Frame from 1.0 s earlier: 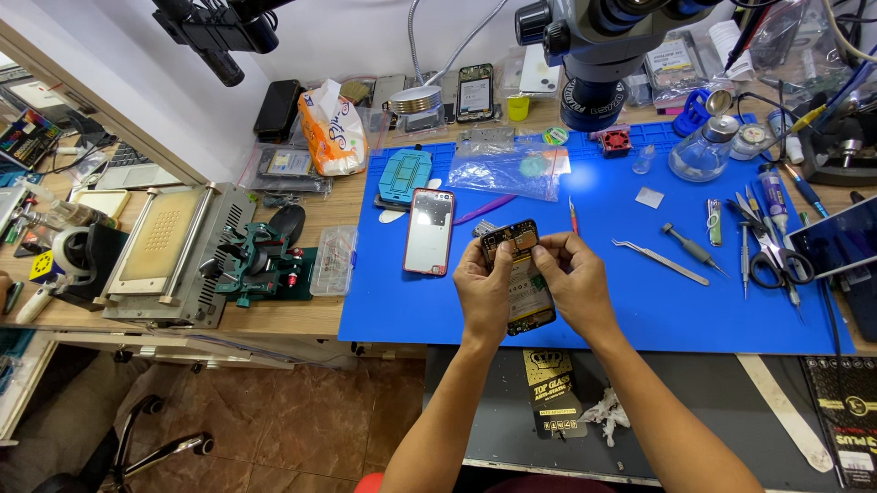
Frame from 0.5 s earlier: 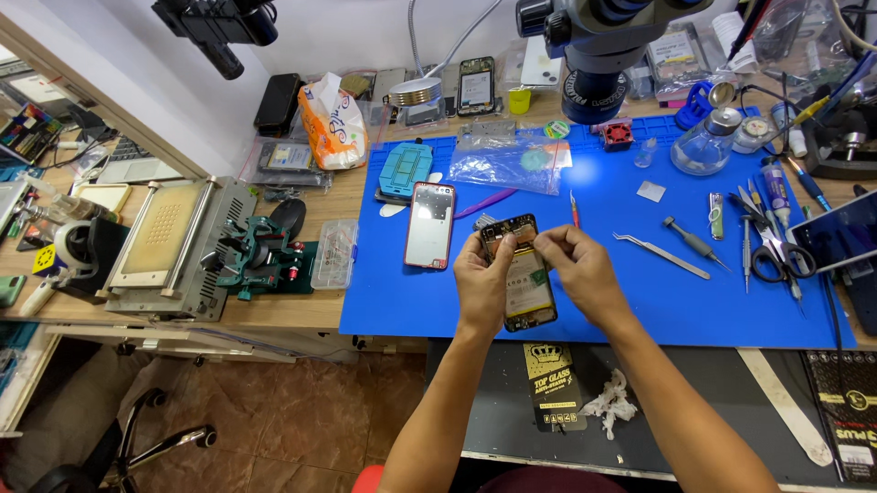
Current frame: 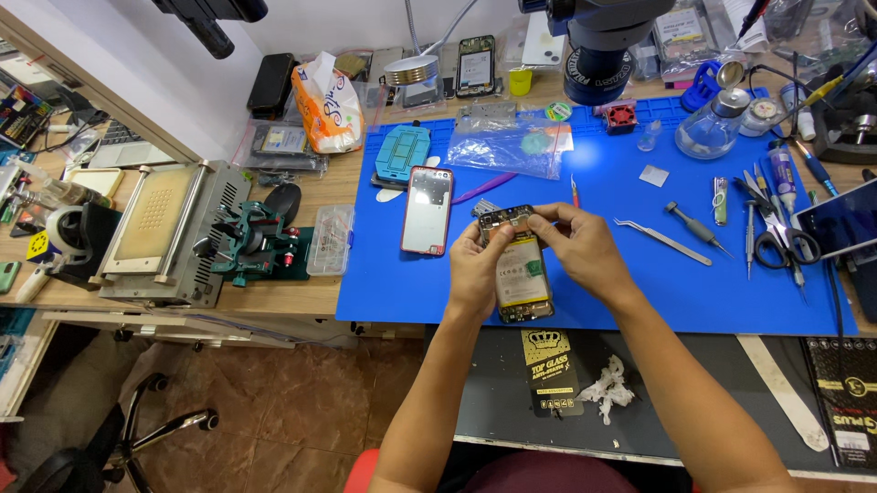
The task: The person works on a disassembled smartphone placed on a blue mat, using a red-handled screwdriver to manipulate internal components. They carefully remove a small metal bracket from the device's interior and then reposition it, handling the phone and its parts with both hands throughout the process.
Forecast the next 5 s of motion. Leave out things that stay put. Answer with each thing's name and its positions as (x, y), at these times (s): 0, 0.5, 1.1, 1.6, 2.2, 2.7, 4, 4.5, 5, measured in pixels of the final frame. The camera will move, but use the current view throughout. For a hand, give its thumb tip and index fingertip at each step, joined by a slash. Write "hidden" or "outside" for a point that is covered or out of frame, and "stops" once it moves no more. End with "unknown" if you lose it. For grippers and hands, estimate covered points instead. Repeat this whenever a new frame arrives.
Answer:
disassembled smartphone with exposed battery: (517, 264) (405, 259) (407, 266) (462, 277) (492, 264) (482, 242) (489, 254) (488, 247) (481, 244)
red-handled precision tool: (574, 192) (587, 206) (646, 204) stops
metal motherboard cover bracket: (485, 208) (485, 208) (485, 208) (491, 211) (540, 208) (558, 226) stops
left hand: (513, 228)/(505, 220) (383, 228)/(379, 222) (384, 240)/(380, 234) (448, 245)/(442, 241) (482, 230)/(476, 223) (463, 208)/(458, 198) (473, 224)/(466, 214) (511, 245)/(476, 227) (508, 239)/(449, 227)
right hand: (531, 217)/(527, 212) (595, 239)/(602, 222) (507, 265)/(510, 256) (496, 230)/(501, 212) (565, 207)/(553, 217) (542, 260)/(530, 266) (522, 263)/(519, 260) (524, 251)/(516, 252) (528, 260)/(523, 257)

